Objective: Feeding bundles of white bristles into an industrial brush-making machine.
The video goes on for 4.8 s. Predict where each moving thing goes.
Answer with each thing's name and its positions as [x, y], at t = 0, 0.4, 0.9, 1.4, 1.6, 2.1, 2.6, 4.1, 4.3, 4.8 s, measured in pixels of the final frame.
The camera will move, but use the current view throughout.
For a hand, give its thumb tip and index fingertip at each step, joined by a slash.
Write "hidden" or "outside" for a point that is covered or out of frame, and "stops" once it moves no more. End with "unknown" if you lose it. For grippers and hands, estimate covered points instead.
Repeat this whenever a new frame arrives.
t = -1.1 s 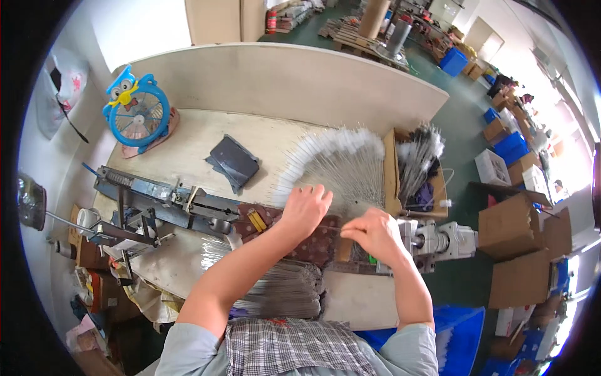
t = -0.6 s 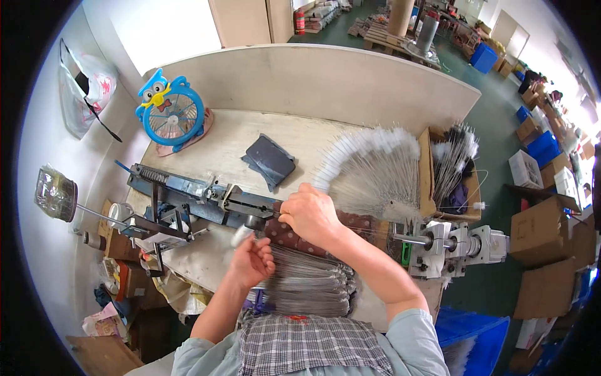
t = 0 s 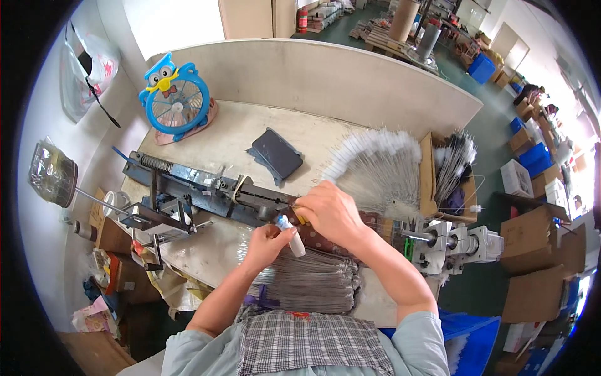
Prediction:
white lever handle: [293, 239] [279, 230] [282, 234] stops
small yellow comb tool: [300, 215] [295, 214] [306, 229] [319, 239] [341, 210] [323, 213] [313, 214] [308, 207] stops
metal wire brush stem: [374, 227] [356, 223] stops
small bundle of white bristles: hidden hidden hidden [265, 238] [321, 216] [303, 209] [296, 212] [295, 212] [299, 212] [302, 210]
left hand: [292, 230]/[292, 234] [292, 239]/[285, 237] [193, 230]/[201, 233] [270, 244]/[274, 248] [320, 223]/[327, 227] [301, 218]/[306, 220] [291, 212]/[310, 221] [297, 216]/[301, 213] stops
right hand: [301, 211]/[303, 205] [297, 220]/[300, 214] [307, 233]/[309, 225] [325, 242]/[327, 230] [349, 216]/[349, 208] [341, 215]/[341, 206] [315, 210]/[314, 208] [315, 222]/[313, 208] [314, 220]/[313, 205] [316, 221]/[316, 210]

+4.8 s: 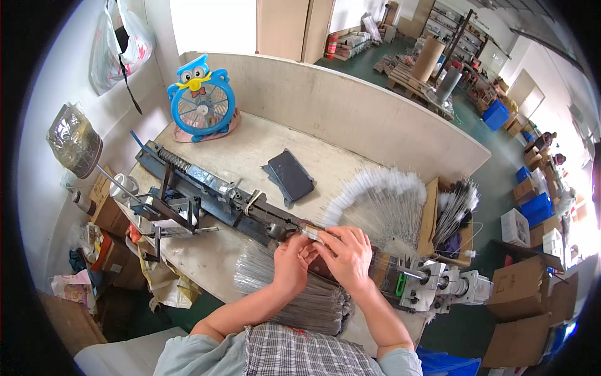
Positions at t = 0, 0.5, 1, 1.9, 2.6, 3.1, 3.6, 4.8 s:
white lever handle: [287, 252] [287, 252] [287, 252] [287, 252] [287, 252] [307, 255] [261, 241] [258, 240]
small yellow comb tool: [313, 228] hidden hidden [308, 247] [308, 247] [308, 247] [308, 247] hidden
small bundle of white bristles: [312, 233] [309, 233] [312, 232] [324, 236] [324, 236] [324, 236] [324, 236] hidden
metal wire brush stem: hidden hidden hidden hidden hidden hidden [422, 231] [364, 256]
left hand: [305, 237]/[305, 236] [305, 237]/[306, 235] [308, 239]/[308, 234] [293, 257]/[295, 244] [163, 247]/[171, 248] [322, 254]/[328, 262] [288, 261]/[298, 280] [254, 233]/[269, 244]
right hand: [321, 246]/[323, 235] [317, 244]/[320, 233] [321, 246]/[324, 234] [337, 271]/[339, 261] [344, 289]/[344, 287] [351, 287]/[345, 279] [437, 262]/[434, 252] [298, 231]/[302, 230]

